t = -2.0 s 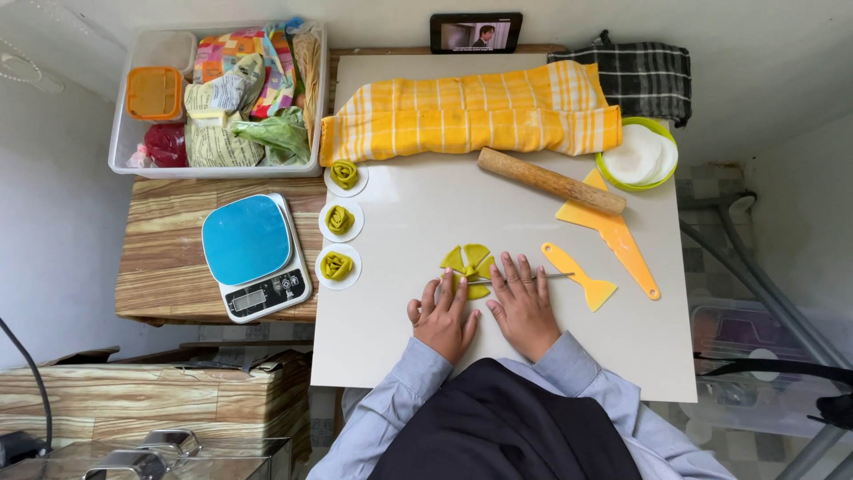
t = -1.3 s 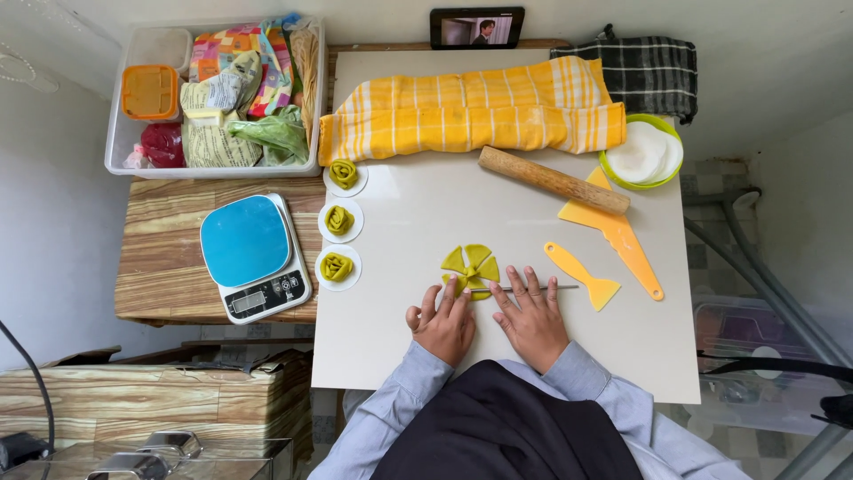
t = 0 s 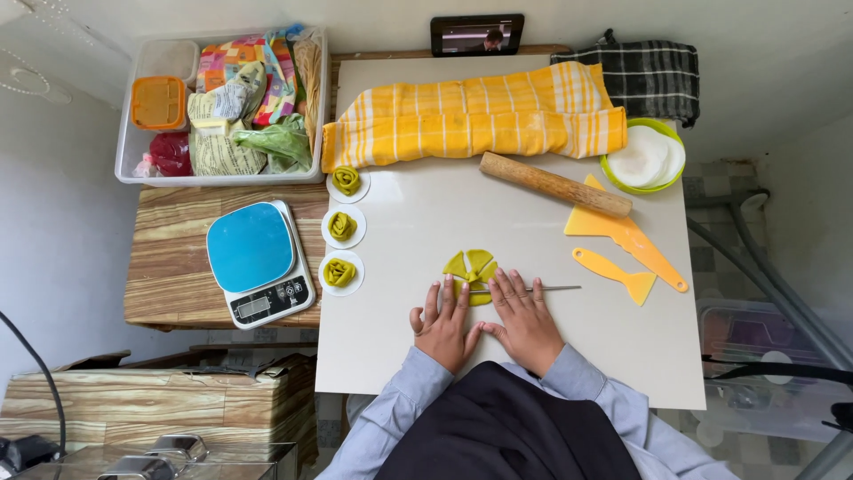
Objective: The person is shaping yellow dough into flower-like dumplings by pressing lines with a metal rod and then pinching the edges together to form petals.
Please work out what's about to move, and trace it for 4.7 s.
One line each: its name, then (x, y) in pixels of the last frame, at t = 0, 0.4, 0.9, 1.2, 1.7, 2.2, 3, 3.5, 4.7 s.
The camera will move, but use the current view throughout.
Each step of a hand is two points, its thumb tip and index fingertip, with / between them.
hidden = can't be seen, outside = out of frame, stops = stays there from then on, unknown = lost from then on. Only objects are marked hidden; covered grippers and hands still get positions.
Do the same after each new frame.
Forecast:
left hand: (483, 322)/(465, 284) (480, 325)/(468, 293) (476, 325)/(465, 290) (478, 322)/(464, 287) (473, 327)/(465, 296) (481, 324)/(465, 286) (483, 337)/(470, 296) (486, 335)/(467, 294) (520, 349)/(508, 295)
right hand: (482, 327)/(489, 282) (484, 337)/(489, 292) (478, 329)/(488, 282) (473, 320)/(487, 274) (478, 340)/(485, 293) (474, 321)/(490, 272) (481, 338)/(492, 289) (483, 340)/(489, 296) (527, 288)/(529, 286)

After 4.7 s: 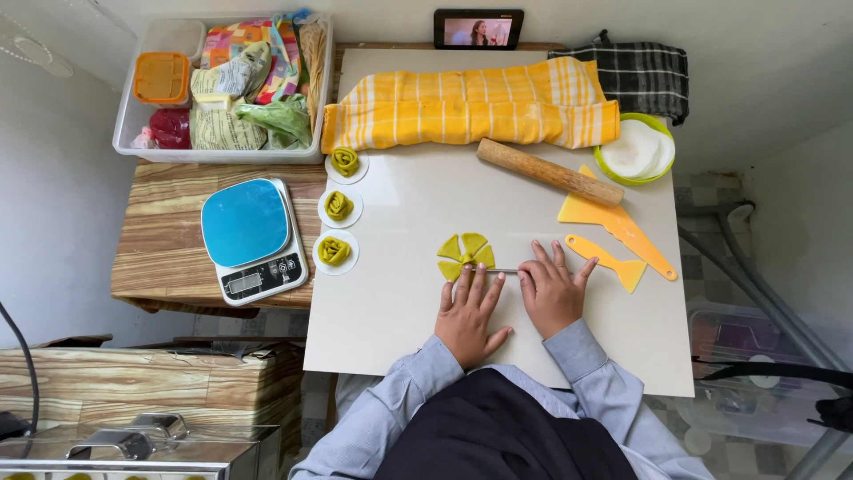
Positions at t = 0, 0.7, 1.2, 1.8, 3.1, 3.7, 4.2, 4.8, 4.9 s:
thin metal rod: (517, 272) (515, 281) (513, 285) (514, 286) (512, 284) (511, 278) (510, 282) (515, 288) (515, 290)
left hand: (511, 330)/(502, 276) (508, 329)/(486, 277) (509, 331)/(483, 282) (505, 329)/(482, 283) (502, 326)/(481, 281) (495, 329)/(483, 289) (488, 322)/(467, 280) (482, 321)/(460, 281) (482, 321)/(461, 282)
right hand: (520, 272)/(522, 271) (517, 284)/(511, 278) (513, 289)/(508, 282) (507, 286)/(508, 283) (496, 297)/(507, 262) (487, 304)/(481, 284) (487, 285)/(488, 281) (490, 304)/(484, 280) (489, 309)/(484, 282)

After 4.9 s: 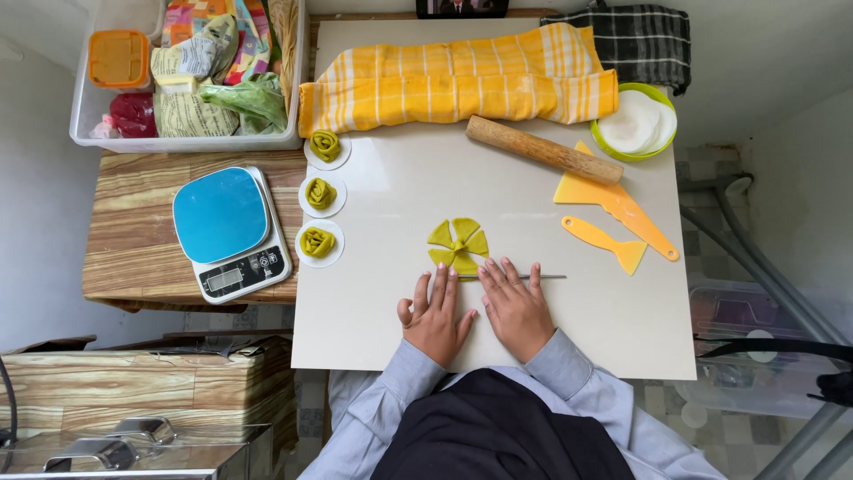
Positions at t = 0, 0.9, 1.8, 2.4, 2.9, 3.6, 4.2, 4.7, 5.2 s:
thin metal rod: (510, 277) (511, 278) (511, 275) (504, 258) (511, 280) (504, 268) (516, 280) (514, 273) (515, 283)
right hand: (483, 298)/(477, 270) (477, 309)/(480, 271) (477, 311)/(484, 271) (469, 288)/(480, 249) (485, 280)/(495, 277) (490, 259)/(508, 266) (479, 296)/(481, 261) (474, 285)/(484, 247) (473, 297)/(479, 259)

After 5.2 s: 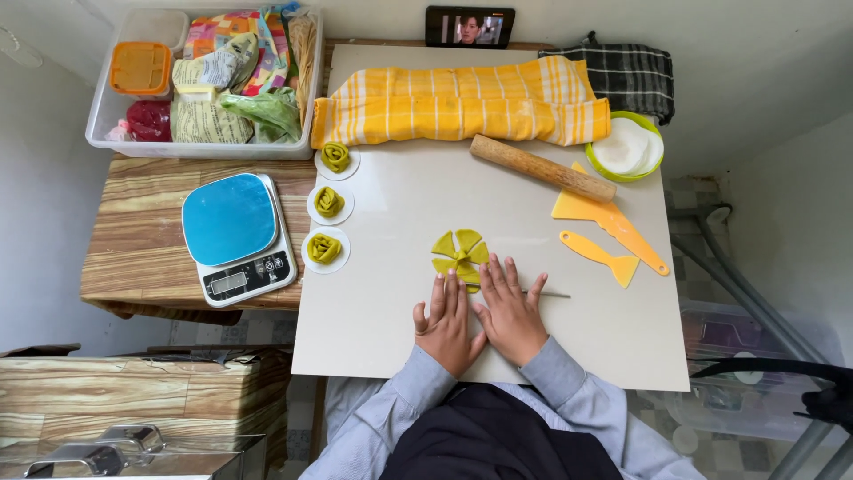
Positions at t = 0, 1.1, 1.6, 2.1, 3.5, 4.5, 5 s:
left hand: (483, 326)/(461, 283) (510, 335)/(481, 285) (514, 332)/(485, 278) (511, 333)/(476, 281) (498, 338)/(469, 296) (501, 329)/(473, 285) (499, 330)/(474, 286)
right hand: (475, 305)/(481, 267) (504, 268)/(518, 278) (502, 268)/(516, 272) (504, 285)/(511, 261) (500, 304)/(502, 301) (492, 293)/(499, 261) (489, 297)/(497, 292)

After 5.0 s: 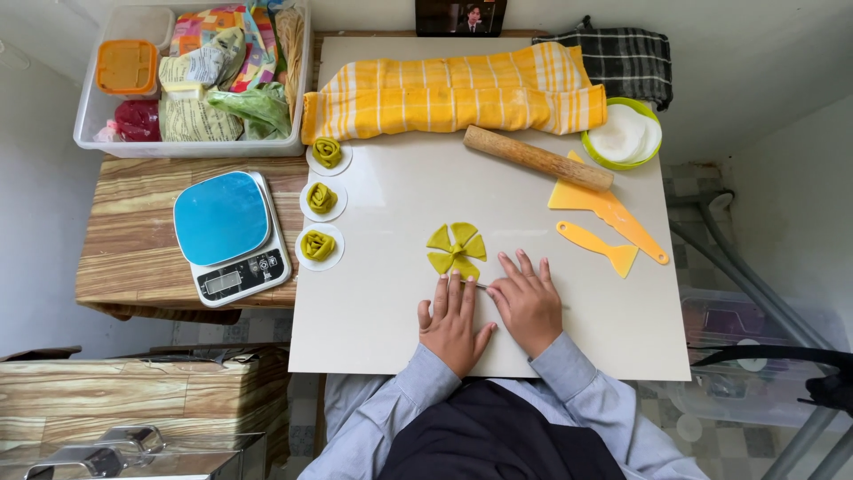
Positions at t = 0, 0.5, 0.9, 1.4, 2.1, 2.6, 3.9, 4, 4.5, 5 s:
thin metal rod: (514, 295) (514, 270) (516, 283) (516, 276) (520, 279) (517, 276) (504, 274) (505, 276) (509, 262) (511, 269)
left hand: (496, 323)/(470, 280) (496, 316)/(467, 269) (490, 322)/(467, 282) (491, 320)/(464, 275) (486, 332)/(463, 287) (488, 322)/(462, 278) (499, 313)/(459, 258) (499, 312)/(460, 258) (515, 319)/(485, 263) (508, 317)/(477, 267)
right hand: (485, 291)/(493, 285) (489, 274)/(490, 251) (491, 302)/(488, 271) (487, 293)/(488, 260) (496, 282)/(497, 277) (499, 279)/(508, 276) (496, 278)/(486, 262) (498, 282)/(485, 261) (490, 262)/(492, 259) (490, 274)/(490, 270)

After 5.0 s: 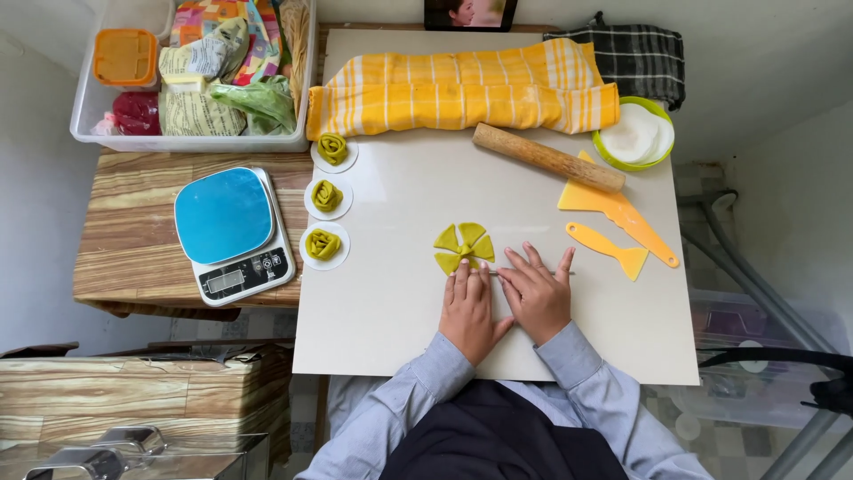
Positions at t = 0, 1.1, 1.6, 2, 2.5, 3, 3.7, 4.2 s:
thin metal rod: (520, 272) (521, 281) (519, 281) (519, 292) (513, 272) (515, 295) (542, 279) (542, 276)
left hand: (516, 320)/(485, 269) (521, 327)/(484, 271) (514, 331)/(484, 276) (513, 343)/(483, 289) (515, 325)/(482, 269) (492, 334)/(473, 293) (486, 332)/(465, 289) (487, 324)/(459, 281)
right hand: (499, 277)/(499, 273) (507, 280)/(507, 268) (503, 284)/(504, 254) (501, 302)/(498, 275) (495, 265)/(508, 233) (507, 297)/(506, 293) (471, 311)/(473, 290) (477, 303)/(482, 275)

